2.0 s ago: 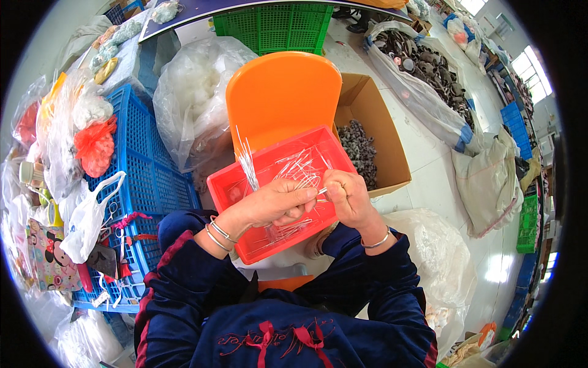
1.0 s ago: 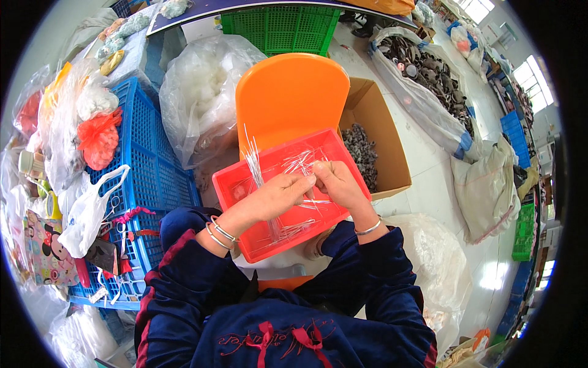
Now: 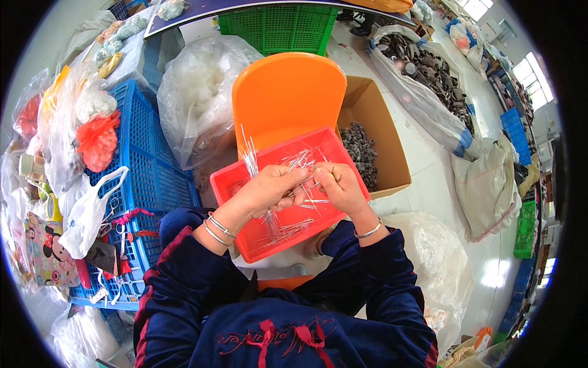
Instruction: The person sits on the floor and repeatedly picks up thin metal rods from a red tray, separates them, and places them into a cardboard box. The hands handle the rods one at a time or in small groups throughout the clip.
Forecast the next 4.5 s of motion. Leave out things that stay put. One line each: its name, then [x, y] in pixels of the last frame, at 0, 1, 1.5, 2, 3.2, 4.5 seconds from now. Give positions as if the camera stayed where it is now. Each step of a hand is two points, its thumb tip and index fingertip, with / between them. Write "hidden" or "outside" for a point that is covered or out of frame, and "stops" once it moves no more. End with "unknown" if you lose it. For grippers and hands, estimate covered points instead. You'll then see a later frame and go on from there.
small metal snips: [328, 167] [328, 166] [329, 164] [352, 160] hidden [329, 167]
small bunch of thin silver wires: [307, 178] [309, 176] [308, 171] [315, 175] [306, 179] [301, 203]
left hand: [303, 169]/[305, 186] [305, 174]/[306, 188] [305, 174]/[301, 187] [306, 182]/[298, 198] [308, 184]/[306, 201] [318, 179]/[320, 199]
right hand: [316, 171]/[320, 186] [317, 166]/[317, 187] [315, 165]/[319, 181] [332, 159]/[337, 175] [310, 160]/[318, 186] [323, 168]/[319, 192]

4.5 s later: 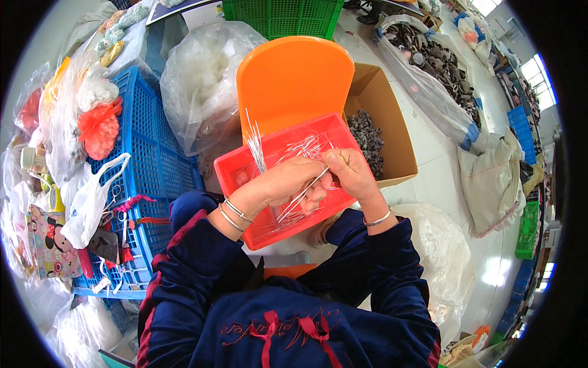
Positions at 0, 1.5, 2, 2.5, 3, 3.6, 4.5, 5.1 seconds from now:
small metal snips: [336, 153] [371, 148] [337, 149] [326, 143] [317, 163] [322, 181] [319, 188] [334, 144]
small bunch of thin silver wires: [307, 190] [338, 165] [319, 162] [314, 154] [315, 167] [317, 185] [314, 189] [317, 162]
left hand: [325, 165]/[326, 186] [327, 171]/[335, 183] [317, 163]/[320, 177] [308, 154]/[317, 162] [314, 168]/[319, 177] [319, 185]/[320, 196] [318, 194]/[321, 204] [315, 168]/[315, 180]
right hand: [329, 154]/[326, 178] [352, 142]/[349, 162] [325, 152]/[327, 170] [332, 151]/[327, 153] [321, 171]/[323, 168] [321, 188]/[327, 183] [322, 193]/[328, 190] [324, 155]/[324, 161]

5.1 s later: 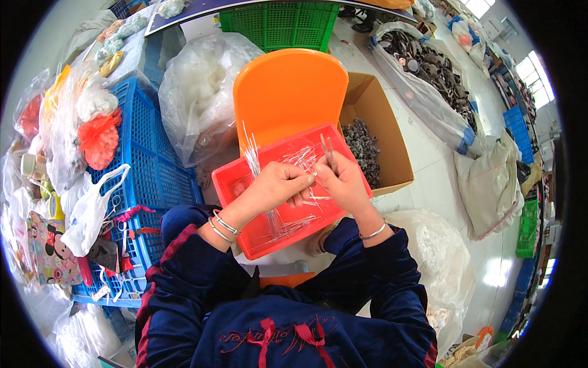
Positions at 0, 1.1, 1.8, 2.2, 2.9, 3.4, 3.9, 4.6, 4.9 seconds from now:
large bundle of silver wires: [256, 172] [276, 185] [272, 169] [275, 169] [284, 167] [255, 186] [247, 221] stops
small metal snips: [329, 155] [336, 148] [314, 157] [310, 160] [378, 139] [369, 108] [311, 152] [317, 151] [314, 160]
small bunch of thin silver wires: hidden hidden hidden hidden [343, 141] [342, 143] [292, 160] [303, 170] [297, 171]
left hand: [311, 178]/[311, 190] [282, 169]/[279, 176] [288, 173]/[283, 174] [288, 174]/[287, 174] [296, 177]/[293, 176] [261, 167]/[251, 171] [295, 171]/[302, 170] [301, 189]/[301, 190] [300, 187]/[300, 191]
right hand: [319, 166]/[320, 172] [321, 150]/[322, 158] [298, 167]/[291, 154] [290, 168]/[294, 168] [361, 130]/[363, 136] [349, 124]/[351, 132] [296, 161]/[298, 163] [303, 156]/[303, 140] [301, 166]/[297, 159]

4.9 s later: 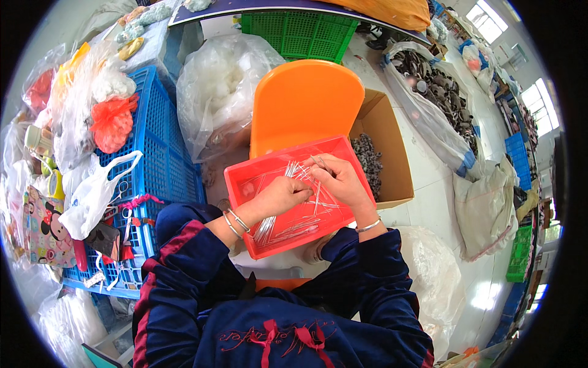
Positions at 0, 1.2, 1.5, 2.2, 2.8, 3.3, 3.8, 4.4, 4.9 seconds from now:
small metal snips: [326, 168] [325, 164] [354, 139] [365, 137] [370, 140] hidden hidden [335, 156] [342, 155]
small bunch of thin silver wires: [308, 178] [307, 172] [323, 167] [327, 169] [330, 171] [301, 182] [301, 183] [309, 184] [310, 181]
left hand: [309, 193]/[308, 197] [311, 181]/[310, 192] [314, 178]/[315, 188] [315, 182]/[314, 193] [317, 185]/[315, 194] [309, 174]/[309, 183] [303, 162]/[305, 168] [308, 166]/[308, 174] [310, 171]/[313, 185]
right hand: [313, 173]/[310, 166] [311, 171]/[309, 170] [333, 151]/[334, 159] [344, 147]/[344, 154] [347, 148]/[347, 154] [297, 201]/[297, 195] [322, 167]/[317, 175] [313, 169]/[318, 177] [319, 161]/[322, 170]

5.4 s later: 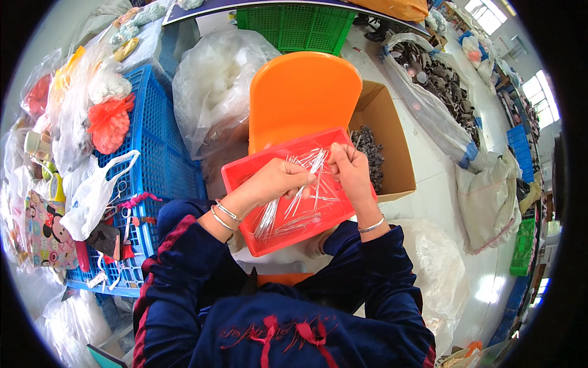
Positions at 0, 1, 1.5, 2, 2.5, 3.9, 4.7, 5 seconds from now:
small metal snips: [350, 152] [336, 160] [338, 162] [340, 161] [342, 159] [344, 158] [323, 183] [323, 186]
small bunch of thin silver wires: [314, 168] [318, 177] [318, 176] [318, 169] [312, 164] [307, 156] [314, 176] [315, 180]
left hand: [313, 177]/[313, 187] [318, 177]/[322, 191] [316, 177]/[316, 191] [313, 174]/[317, 187] [311, 172]/[312, 179] [315, 167]/[315, 174] [318, 185]/[323, 189] [319, 188]/[323, 193]
right hand: [335, 147]/[331, 161] [320, 161]/[324, 181] [321, 160]/[322, 179] [327, 154]/[324, 174] [322, 161]/[320, 169] [327, 161]/[323, 166] [325, 188]/[328, 186] [324, 190]/[328, 188]

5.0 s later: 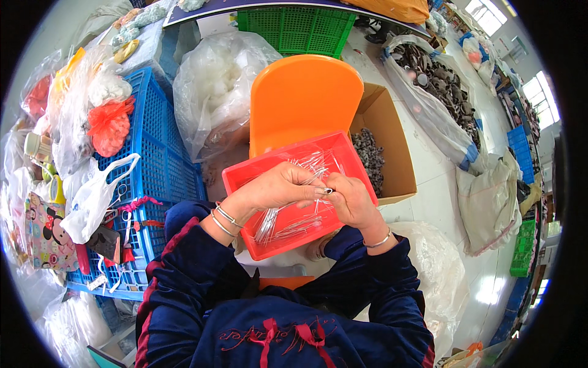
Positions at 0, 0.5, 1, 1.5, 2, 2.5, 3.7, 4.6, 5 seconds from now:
small metal snips: [324, 190] [325, 186] [339, 152] [353, 145] [340, 167] [340, 169] [359, 141] [336, 153] [342, 155]
small bunch of thin silver wires: [316, 185] [315, 178] [312, 172] [317, 165] [328, 176] [327, 177] [314, 158] [298, 151] [306, 158]
left hand: [320, 193]/[324, 198] [320, 188]/[325, 192] [314, 181]/[312, 182] [318, 169]/[314, 180] [315, 178]/[319, 186] [315, 182]/[318, 183] [290, 164]/[282, 172] [300, 157]/[306, 168] [312, 165]/[309, 178]
right hand: [325, 195]/[329, 193] [328, 189]/[328, 188] [331, 161]/[325, 166] [346, 155]/[337, 162] [343, 173]/[335, 174] [342, 176]/[336, 174] [357, 150]/[353, 163] [325, 163]/[323, 169] [331, 165]/[332, 172]

